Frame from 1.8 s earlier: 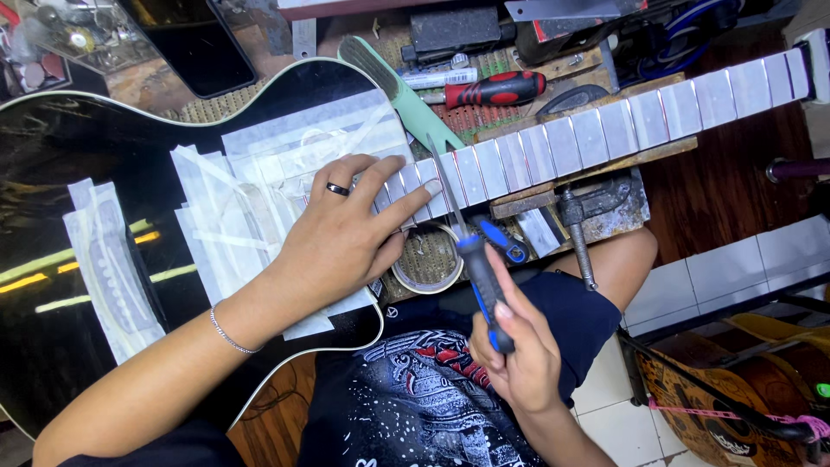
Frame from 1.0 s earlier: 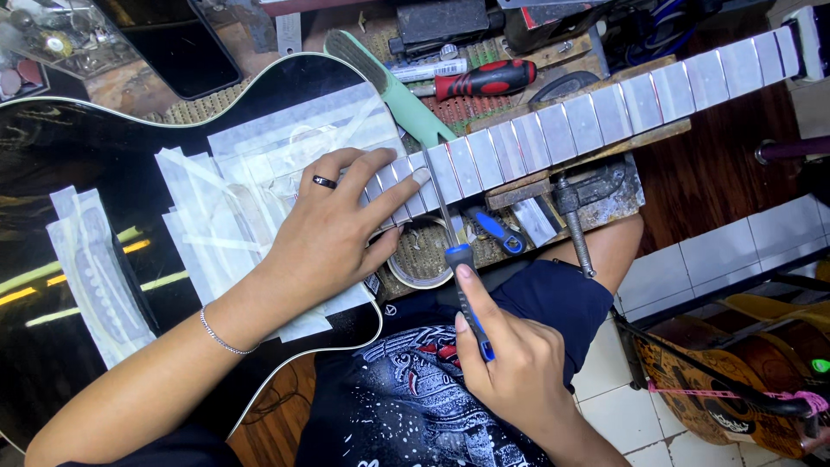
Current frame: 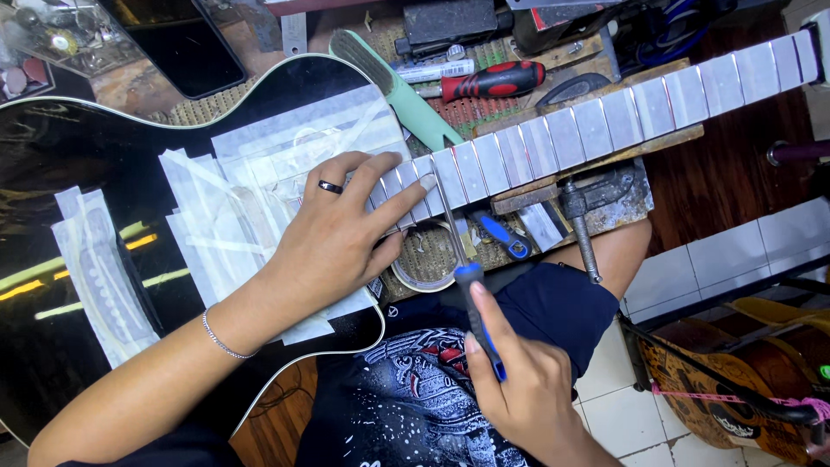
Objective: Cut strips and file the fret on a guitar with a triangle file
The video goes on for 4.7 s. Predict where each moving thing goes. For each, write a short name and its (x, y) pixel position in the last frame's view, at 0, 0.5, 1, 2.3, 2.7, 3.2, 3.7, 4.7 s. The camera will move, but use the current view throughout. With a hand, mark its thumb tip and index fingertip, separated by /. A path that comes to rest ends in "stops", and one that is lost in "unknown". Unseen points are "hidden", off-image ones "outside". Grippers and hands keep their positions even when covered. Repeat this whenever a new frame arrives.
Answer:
triangle file with blue and grey handle: (468, 271) (454, 232) (464, 261) (482, 245) (467, 250) (476, 262) (472, 232) (482, 293)
left hand: (397, 230)/(422, 186) (399, 231)/(420, 184) (399, 233)/(422, 188) (399, 232)/(423, 187) (402, 230)/(428, 189) (402, 229)/(428, 187) (403, 231)/(427, 189) (408, 241)/(434, 217)
right hand: (473, 340)/(480, 291) (460, 304)/(465, 247) (470, 331)/(476, 280) (500, 313)/(500, 257) (478, 320)/(478, 262) (493, 335)/(489, 274) (501, 296)/(493, 237) (493, 359)/(494, 308)

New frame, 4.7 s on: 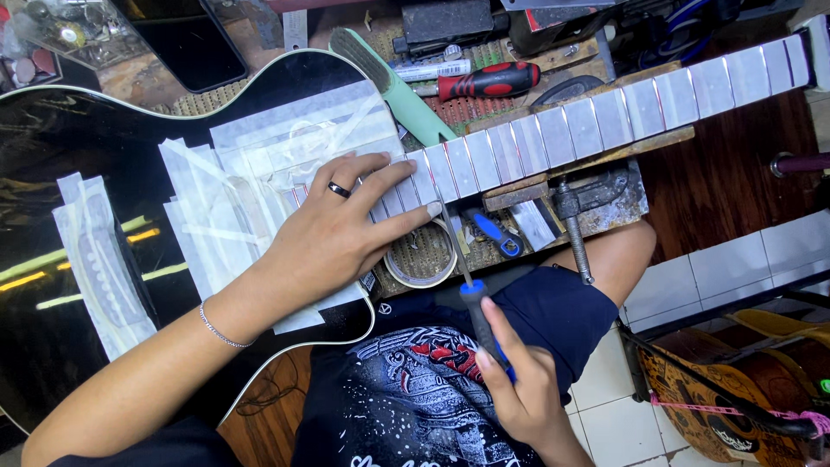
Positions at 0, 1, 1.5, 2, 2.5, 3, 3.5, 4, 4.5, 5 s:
triangle file with blue and grey handle: (472, 288) (463, 245) (480, 253) (480, 267) (481, 293) (477, 293) (462, 282) (460, 270) (465, 280) (465, 296)
right hand: (481, 354)/(483, 304) (489, 307)/(482, 253) (507, 317)/(503, 260) (506, 330)/(503, 276) (500, 355)/(499, 304) (496, 354)/(496, 303) (467, 343)/(471, 307) (465, 331)/(471, 290) (473, 343)/(479, 299) (471, 361)/(479, 318)

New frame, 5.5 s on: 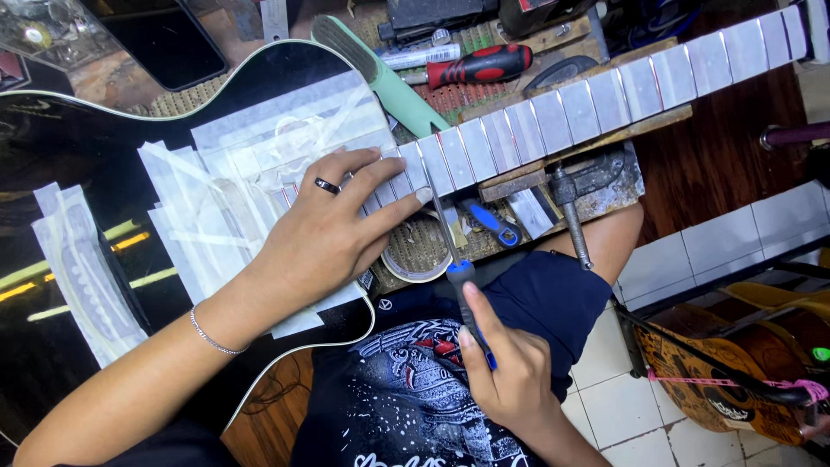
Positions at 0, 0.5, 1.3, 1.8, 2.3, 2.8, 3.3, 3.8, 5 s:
triangle file with blue and grey handle: (459, 269) (459, 271) (466, 287) (454, 240) (472, 275) (482, 281) (492, 244) (492, 274) (489, 274)
left hand: (393, 224)/(413, 198) (392, 227)/(414, 199) (388, 217)/(408, 191) (389, 211)/(409, 185) (388, 216)/(408, 184) (386, 218)/(408, 184) (387, 220)/(410, 178) (396, 224)/(434, 186) (402, 218)/(436, 184)
right hand: (465, 333)/(471, 289) (465, 335)/(473, 292) (471, 345)/(480, 310) (463, 298)/(463, 261) (474, 333)/(487, 295) (487, 338)/(501, 302) (503, 318)/(520, 261) (515, 338)/(513, 285) (505, 337)/(505, 285)

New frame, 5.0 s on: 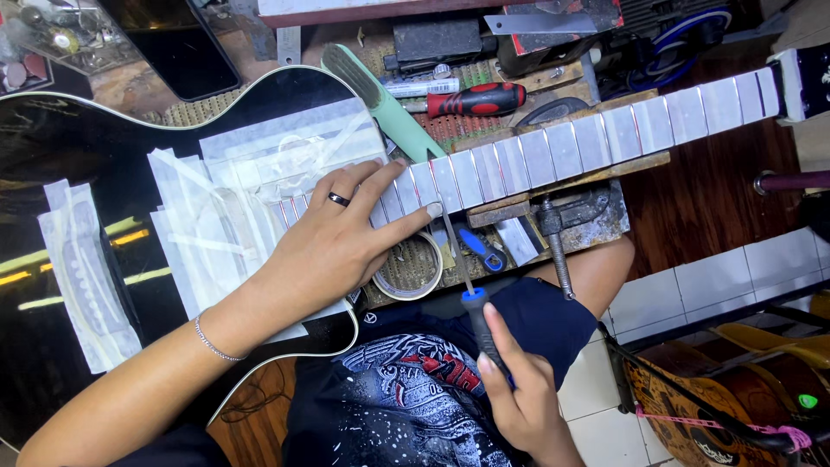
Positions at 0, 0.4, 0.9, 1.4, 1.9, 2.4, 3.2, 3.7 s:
triangle file with blue and grey handle: (473, 297) (474, 293) (472, 289) (463, 271) (462, 254) (462, 255) (470, 296) (466, 275)
right hand: (485, 360)/(488, 309) (488, 358)/(491, 306) (483, 355)/(489, 304) (470, 337)/(479, 285) (479, 319)/(481, 266) (478, 321)/(481, 268) (477, 359)/(486, 310) (480, 338)/(486, 287)

